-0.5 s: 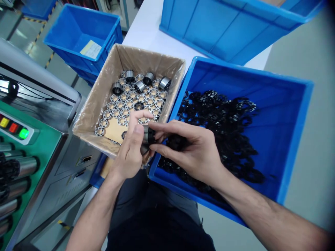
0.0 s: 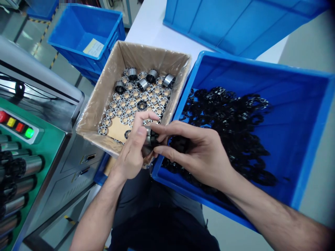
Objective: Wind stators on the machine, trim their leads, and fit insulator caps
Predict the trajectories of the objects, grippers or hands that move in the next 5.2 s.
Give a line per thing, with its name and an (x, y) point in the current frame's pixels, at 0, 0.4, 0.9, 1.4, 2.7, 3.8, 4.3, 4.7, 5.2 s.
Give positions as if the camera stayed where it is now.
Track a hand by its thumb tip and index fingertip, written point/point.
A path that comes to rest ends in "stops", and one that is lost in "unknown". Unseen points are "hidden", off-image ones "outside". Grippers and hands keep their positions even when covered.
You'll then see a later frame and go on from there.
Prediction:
steel stator core: (147, 136) (149, 142) (141, 135) (141, 141) (151, 130) hidden hidden hidden hidden
steel stator core: (146, 151) hidden hidden hidden hidden (137, 124) (149, 133) (150, 134) (149, 136)
black insulator cap: (153, 137) (156, 143) (135, 136) (138, 148) (145, 130) hidden hidden hidden hidden
black insulator cap: (180, 144) (181, 143) (192, 139) (163, 134) (159, 132) hidden hidden hidden hidden
black insulator cap: hidden hidden hidden hidden hidden (198, 105) (154, 135) stops
left hand: (143, 127)/(152, 122) (147, 131)/(157, 123) (166, 131)/(157, 131) (167, 141)/(155, 140) (152, 128)/(161, 123) (136, 109)/(144, 118) (143, 120)/(160, 118) (146, 123)/(165, 117) (147, 123)/(163, 123)
right hand: (152, 150)/(144, 132) (153, 152)/(147, 136) (183, 117)/(174, 124) (161, 136)/(159, 127) (154, 136)/(161, 126) (193, 111)/(190, 106) (157, 131)/(149, 127) (160, 131)/(151, 136) (160, 133)/(152, 139)

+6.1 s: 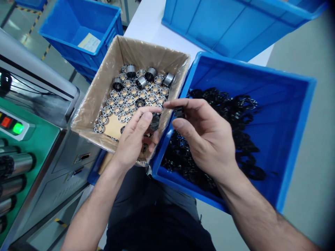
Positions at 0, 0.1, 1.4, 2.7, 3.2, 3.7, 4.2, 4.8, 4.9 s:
steel stator core: (153, 122) (150, 126) (139, 125) (119, 137) stops
steel stator core: hidden hidden hidden (122, 117) (149, 134) (149, 131) (143, 132) (152, 131) (151, 130)
steel stator core: hidden hidden hidden (126, 104) (156, 118) hidden hidden (152, 146) (152, 146)
black insulator cap: (179, 112) (177, 114) (147, 125) hidden hidden hidden hidden hidden hidden
black insulator cap: hidden hidden hidden (184, 130) (199, 114) (174, 122) (169, 128) (160, 131) (159, 132)
left hand: (151, 107)/(157, 112) (151, 107)/(158, 118) (154, 130)/(149, 121) (121, 115)/(120, 109) (164, 105)/(156, 112) (176, 131)/(165, 126) (164, 128)/(158, 130) (145, 117)/(165, 112) (144, 116)/(165, 113)
right hand: (168, 121)/(168, 107) (167, 121)/(170, 106) (166, 124)/(170, 107) (181, 137)/(178, 129) (188, 121)/(190, 107) (166, 136)/(163, 117) (173, 126)/(167, 129) (156, 145)/(156, 125) (155, 146)/(155, 124)

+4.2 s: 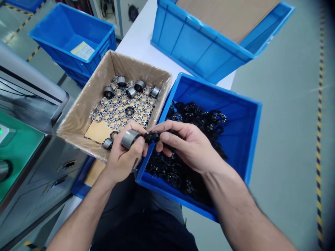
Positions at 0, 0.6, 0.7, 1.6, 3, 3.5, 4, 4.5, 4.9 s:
steel stator core: (130, 139) (139, 139) (138, 139) (138, 140) (134, 130) (144, 139) (138, 139) (118, 148) (118, 148)
steel stator core: hidden (137, 153) (137, 153) (138, 154) (135, 148) (139, 153) (139, 147) (140, 141) (140, 136)
black insulator cap: (152, 137) (145, 140) (144, 140) (144, 142) hidden hidden (132, 140) hidden hidden
black insulator cap: hidden (168, 145) (167, 146) (167, 147) (160, 137) (150, 138) (147, 138) hidden hidden
black insulator cap: hidden hidden hidden hidden hidden hidden hidden (158, 144) (178, 122)
left hand: (147, 137)/(143, 138) (131, 127)/(150, 122) (130, 126)/(150, 124) (133, 129)/(150, 125) (140, 128)/(146, 122) (139, 129)/(151, 127) (152, 142)/(150, 129) (125, 130)/(117, 118) (139, 112)/(149, 135)
right hand: (154, 136)/(151, 138) (141, 152)/(141, 134) (140, 154)/(140, 133) (144, 151)/(138, 134) (153, 137)/(157, 130) (154, 133)/(151, 134) (157, 130)/(150, 126) (156, 152)/(153, 148) (175, 124)/(172, 120)

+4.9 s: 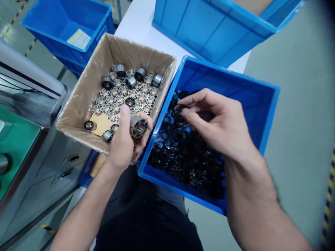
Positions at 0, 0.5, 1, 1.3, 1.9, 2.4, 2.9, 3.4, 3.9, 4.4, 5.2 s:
steel stator core: (138, 127) (144, 125) (144, 131) (145, 135) (139, 122) (144, 127) (140, 129) (101, 127) stops
steel stator core: hidden hidden hidden hidden hidden hidden hidden hidden hidden (126, 111) (144, 128)
black insulator cap: (181, 112) (149, 126) (150, 130) (142, 141) hidden hidden (135, 131) hidden hidden hidden hidden
black insulator cap: hidden (175, 130) (173, 133) (185, 128) (159, 125) (152, 127) (149, 128) hidden hidden hidden hidden
black insulator cap: hidden hidden hidden hidden hidden hidden hidden hidden hidden (183, 105) (178, 127)
left hand: (136, 100)/(149, 126) (138, 113)/(153, 115) (143, 116)/(158, 119) (171, 134)/(155, 134) (141, 109)/(147, 110) (144, 114)/(150, 117) (154, 125)/(155, 117) (101, 112)/(100, 107) (92, 108)/(97, 106) (129, 110)/(131, 99) (168, 131)/(151, 128)
right hand: (178, 113)/(174, 110) (152, 124)/(150, 124) (153, 126)/(148, 127) (184, 108)/(168, 105) (156, 120)/(159, 116) (152, 123)/(151, 121) (153, 125)/(148, 126) (160, 129)/(161, 115) (165, 132)/(160, 129) (181, 111)/(179, 99) (172, 135)/(172, 108)

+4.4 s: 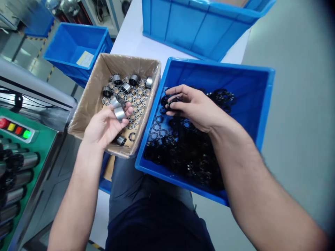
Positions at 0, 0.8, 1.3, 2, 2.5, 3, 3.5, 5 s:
steel stator core: (119, 114) (130, 124) (118, 123) (119, 127) (119, 127) (120, 128) (112, 125) (100, 116)
steel stator core: (116, 103) hidden hidden (127, 140) (126, 141) (127, 141) hidden hidden
black insulator cap: (170, 102) (155, 121) (140, 123) (131, 128) (130, 127) (132, 128) (114, 130) hidden
black insulator cap: hidden (163, 116) (159, 116) (149, 127) (149, 127) (145, 124) (141, 121) hidden
left hand: (121, 113)/(123, 104) (152, 125)/(140, 125) (136, 119)/(131, 121) (124, 123)/(133, 111) (122, 118)/(133, 111) (122, 122)/(136, 113) (129, 115)/(134, 127) (113, 116)/(101, 116)
right hand: (168, 108)/(166, 98) (148, 127)/(151, 106) (139, 125)/(148, 109) (128, 140)/(127, 127) (128, 137)/(127, 122) (130, 141)/(125, 129) (127, 136)/(143, 116) (147, 110)/(138, 114)

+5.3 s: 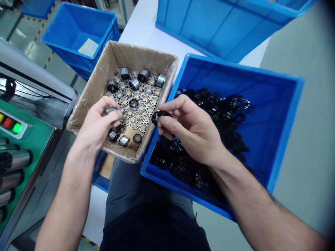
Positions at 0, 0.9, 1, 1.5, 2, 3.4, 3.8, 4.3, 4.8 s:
steel stator core: (111, 113) (144, 127) (145, 127) (149, 129) (148, 140) (114, 124) hidden hidden hidden
black insulator cap: (161, 118) (150, 126) (152, 127) (154, 129) (146, 147) hidden hidden hidden hidden
left hand: (129, 113)/(116, 108) (139, 112)/(156, 116) (141, 114)/(156, 116) (147, 119)/(160, 116) (173, 142)/(163, 141) (124, 127)/(118, 122) (109, 113)/(113, 105) (110, 108)/(110, 106) (129, 97)/(135, 103)
right hand: (156, 117)/(155, 111) (153, 123)/(150, 119) (153, 124)/(152, 121) (155, 125)/(157, 127) (186, 121)/(182, 117) (172, 110)/(171, 107) (162, 135)/(164, 119) (159, 135)/(161, 128) (171, 126)/(171, 120)

